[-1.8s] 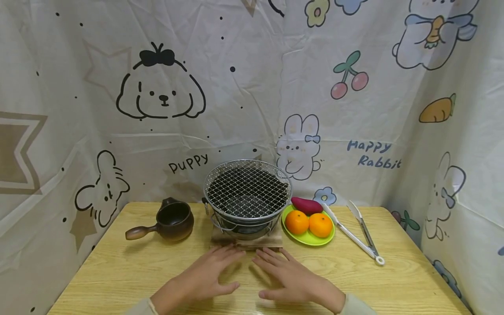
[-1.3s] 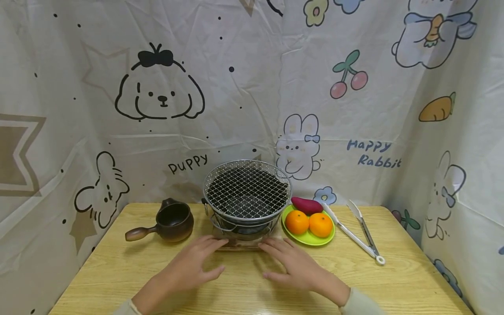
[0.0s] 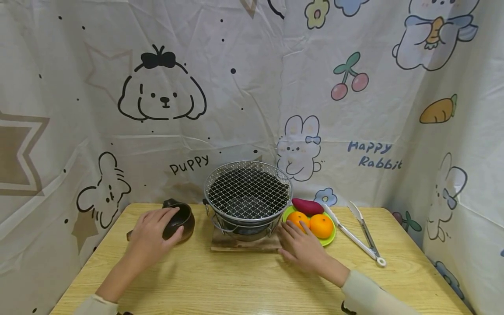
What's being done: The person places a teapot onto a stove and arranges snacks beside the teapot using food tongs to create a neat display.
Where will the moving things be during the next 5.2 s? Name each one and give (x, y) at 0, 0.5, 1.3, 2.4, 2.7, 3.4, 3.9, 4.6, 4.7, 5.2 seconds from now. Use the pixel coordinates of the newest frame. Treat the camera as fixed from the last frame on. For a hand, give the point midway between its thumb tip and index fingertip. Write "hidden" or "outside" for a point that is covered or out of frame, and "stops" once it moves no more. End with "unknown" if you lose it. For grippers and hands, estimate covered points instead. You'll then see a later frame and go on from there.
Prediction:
left hand: (182, 217) (165, 215) (157, 219) (155, 225) (155, 225) (155, 227) stops

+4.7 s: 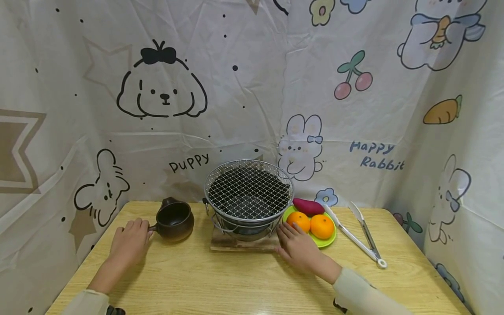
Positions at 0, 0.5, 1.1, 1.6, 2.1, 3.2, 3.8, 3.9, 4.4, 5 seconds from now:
brown clay teapot with side handle: (175, 221) (175, 221) (175, 221) (176, 221) (176, 221) (180, 224) (181, 222) (181, 219) (179, 214) (176, 205)
left hand: (153, 230) (153, 230) (154, 230) (155, 229) (155, 230) (158, 232) (158, 229) (157, 228) (154, 224) (150, 214)

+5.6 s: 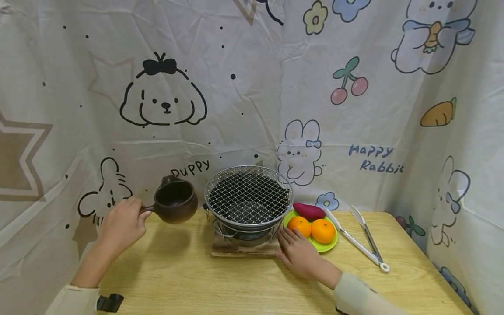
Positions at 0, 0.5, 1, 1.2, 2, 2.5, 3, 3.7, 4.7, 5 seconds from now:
brown clay teapot with side handle: (176, 201) (177, 193) (180, 183) (183, 181) (191, 164) (200, 159) (211, 155) (228, 147) (240, 143) (242, 144)
left hand: (149, 211) (150, 203) (154, 193) (156, 191) (164, 175) (171, 169) (183, 163) (199, 152) (212, 146) (214, 147)

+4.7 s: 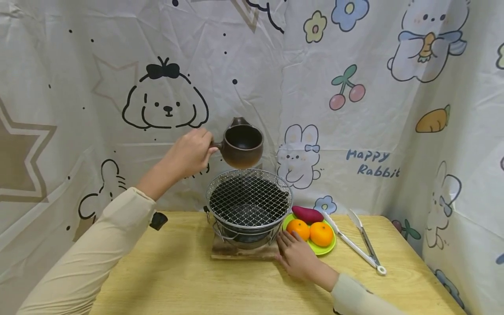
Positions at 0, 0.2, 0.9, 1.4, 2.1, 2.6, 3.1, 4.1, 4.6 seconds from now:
brown clay teapot with side handle: (242, 146) (243, 147) (249, 148) (254, 152) (257, 154) (257, 156) (255, 164) (246, 168) (244, 169)
left hand: (213, 149) (215, 150) (222, 151) (227, 153) (231, 154) (232, 158) (231, 163) (223, 167) (222, 168)

